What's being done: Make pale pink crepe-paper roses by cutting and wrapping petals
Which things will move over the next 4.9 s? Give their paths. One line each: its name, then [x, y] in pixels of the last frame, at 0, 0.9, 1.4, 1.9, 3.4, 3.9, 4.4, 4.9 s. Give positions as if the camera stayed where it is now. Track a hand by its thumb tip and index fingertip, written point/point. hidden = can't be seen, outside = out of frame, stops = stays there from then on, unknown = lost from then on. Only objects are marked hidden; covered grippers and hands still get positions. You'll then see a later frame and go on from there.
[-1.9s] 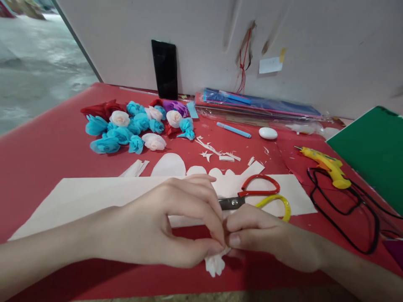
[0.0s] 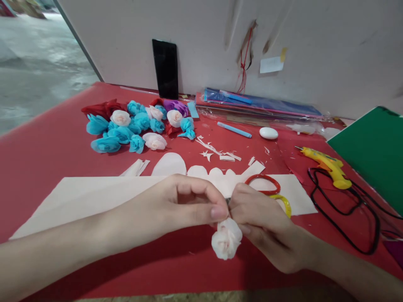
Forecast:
pale pink crepe-paper rose: [227, 238] [224, 236] [227, 237] [230, 195] [223, 213] [224, 213] [223, 215] [220, 211]
left hand: [230, 211]/[227, 226] [210, 222]/[216, 231] [222, 218]/[217, 232] [201, 192]/[215, 199] [210, 206]/[219, 207] [210, 207]/[219, 210] [209, 204]/[220, 212] [199, 202]/[198, 219]
right hand: [239, 226]/[241, 249] [237, 227]/[230, 245] [236, 226]/[234, 248] [237, 206]/[234, 242] [223, 226]/[221, 252] [232, 224]/[224, 231] [237, 225]/[225, 226] [236, 225]/[222, 221]

